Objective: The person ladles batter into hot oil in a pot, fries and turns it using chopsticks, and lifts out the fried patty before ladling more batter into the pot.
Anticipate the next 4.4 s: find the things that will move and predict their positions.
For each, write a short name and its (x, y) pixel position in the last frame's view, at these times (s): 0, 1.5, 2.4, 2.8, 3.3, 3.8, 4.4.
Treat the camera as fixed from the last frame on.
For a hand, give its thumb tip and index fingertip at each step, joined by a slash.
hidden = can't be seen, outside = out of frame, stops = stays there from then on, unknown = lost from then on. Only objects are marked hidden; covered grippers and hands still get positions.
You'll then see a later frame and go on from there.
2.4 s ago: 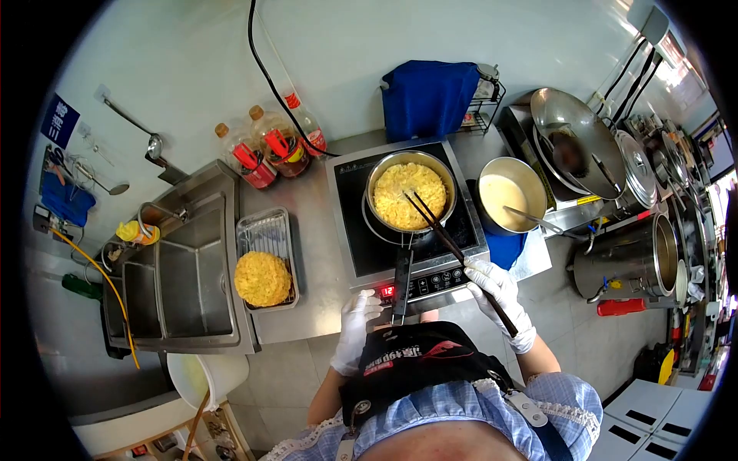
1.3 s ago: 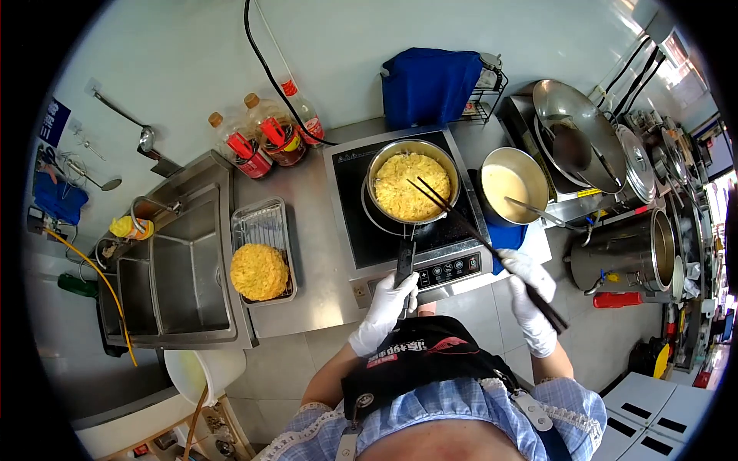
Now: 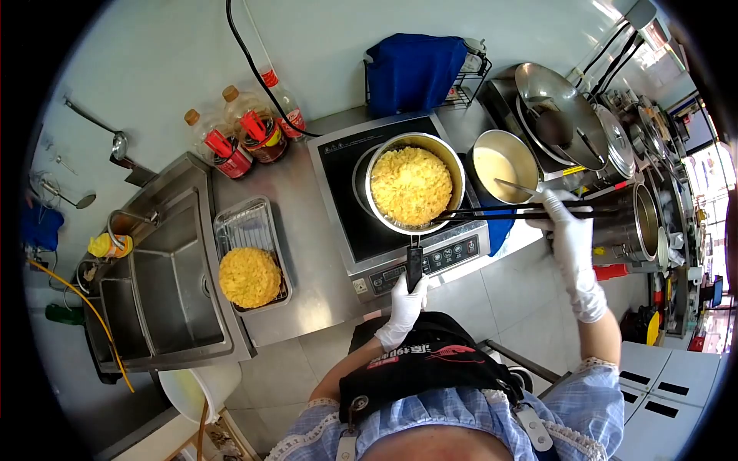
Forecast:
long dark chopsticks: (525, 212) (501, 223) (533, 208) (536, 207) (535, 202) (534, 198) (540, 195)
steel saucepan with black handle: (415, 188) (414, 173) stops
golden fried patty: (411, 186) (410, 169) (428, 142) (427, 141) (424, 139) (424, 136) (426, 128)
left hand: (426, 278)/(425, 278) (429, 266)/(427, 270) (415, 258)/(419, 261) (392, 264)/(398, 263) (383, 270)/(392, 267) stops
right hand: (550, 192)/(540, 195) (520, 225)/(509, 217) (556, 212)/(542, 198) (558, 206)/(544, 192) (555, 201)/(540, 187) (554, 197)/(540, 182) (563, 194)/(548, 179)

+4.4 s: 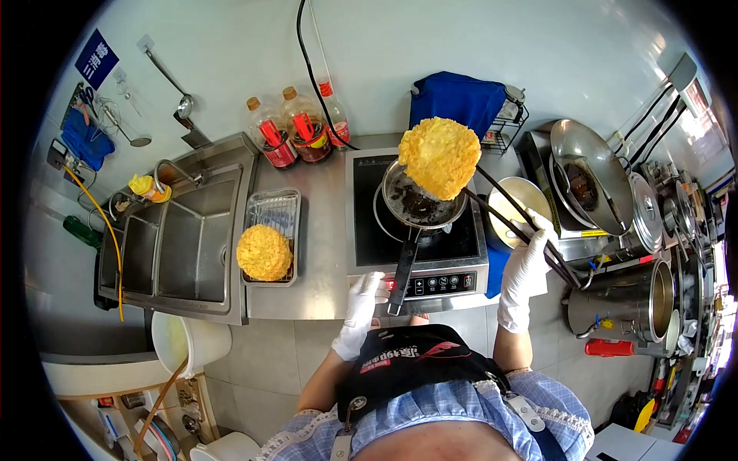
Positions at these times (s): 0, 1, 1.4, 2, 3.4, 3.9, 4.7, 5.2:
long dark chopsticks: (524, 229) (527, 228) (528, 230) (532, 227) (535, 226) (523, 236) (504, 251) (508, 246)
golden fried patty: (439, 157) (441, 153) (441, 154) (441, 157) (447, 162) (439, 145) (429, 177) (433, 170)
left hand: (373, 273)/(383, 276) (374, 273)/(383, 276) (375, 275)/(383, 276) (376, 279)/(382, 279) (368, 287)/(380, 286) (333, 280)/(347, 283) (325, 285)/(339, 288) (325, 284)/(338, 288)
right hand: (546, 231)/(536, 217) (550, 232)/(542, 216) (552, 233)/(543, 217) (555, 230)/(545, 215) (556, 226)/(547, 212) (553, 246)/(546, 224) (528, 252)/(521, 235) (534, 248)/(526, 233)

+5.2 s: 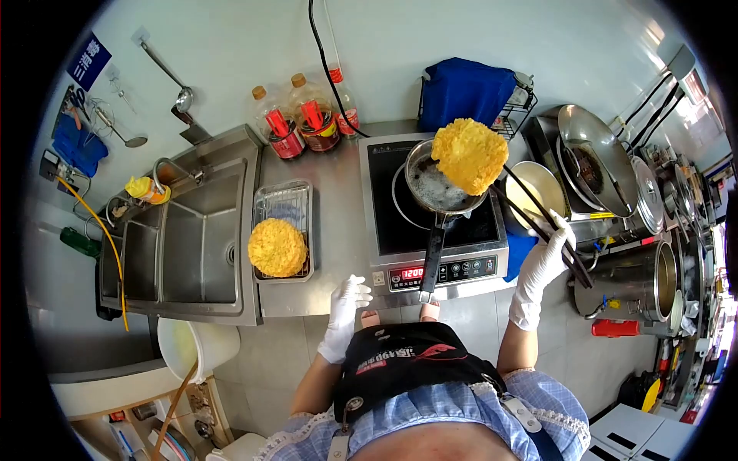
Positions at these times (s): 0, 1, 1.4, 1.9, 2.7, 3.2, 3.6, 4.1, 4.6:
long dark chopsticks: (542, 228) (337, 243) (319, 258) (335, 263) (346, 287) (382, 309) (371, 265) (397, 272) (388, 268)
golden fried patty: (469, 154) (262, 235) (262, 249) (276, 245) stops
steel batter ladle: (545, 221) (545, 221) (545, 221) (545, 221) (545, 221) (545, 221) (556, 220) (558, 198) (565, 213)
left hand: (350, 277)/(363, 280) (284, 322)/(296, 323) (274, 325)/(287, 326) (280, 318)/(292, 321) (293, 310)/(304, 314) (350, 279)/(381, 287) (359, 234)/(372, 238) (382, 248)/(395, 245) (377, 241)/(389, 241)
right hand: (567, 230)/(557, 215) (355, 232)/(348, 228) (330, 248)/(326, 245) (351, 254)/(343, 253) (380, 292)/(371, 286) (386, 334)/(381, 311) (562, 241)/(566, 236) (563, 202)/(560, 207) (586, 214)/(580, 218)

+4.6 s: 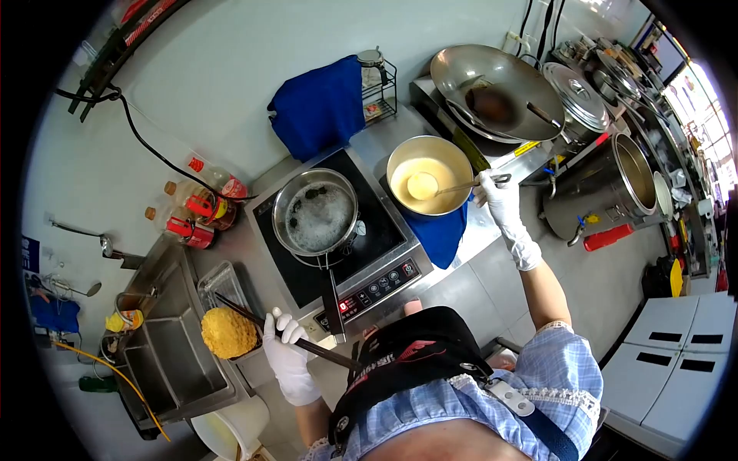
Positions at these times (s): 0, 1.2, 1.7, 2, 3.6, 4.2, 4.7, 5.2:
long dark chopsticks: (286, 333) (274, 353) (261, 370) (256, 382) (256, 390) (256, 385) stops
steel batter ladle: (450, 188) (490, 227) (390, 210) (320, 211) (295, 232) (291, 230) stops
left hand: (267, 314)/(274, 312) (257, 335)/(262, 334) (246, 353)/(251, 354) (241, 366)/(247, 366) (241, 375)/(246, 375) (241, 371)/(245, 371) stops
right hand: (482, 173)/(479, 179) (534, 215)/(528, 222) (451, 179)/(444, 190) (350, 181)/(354, 188) (314, 216)/(318, 219) (314, 214)/(320, 216) stops

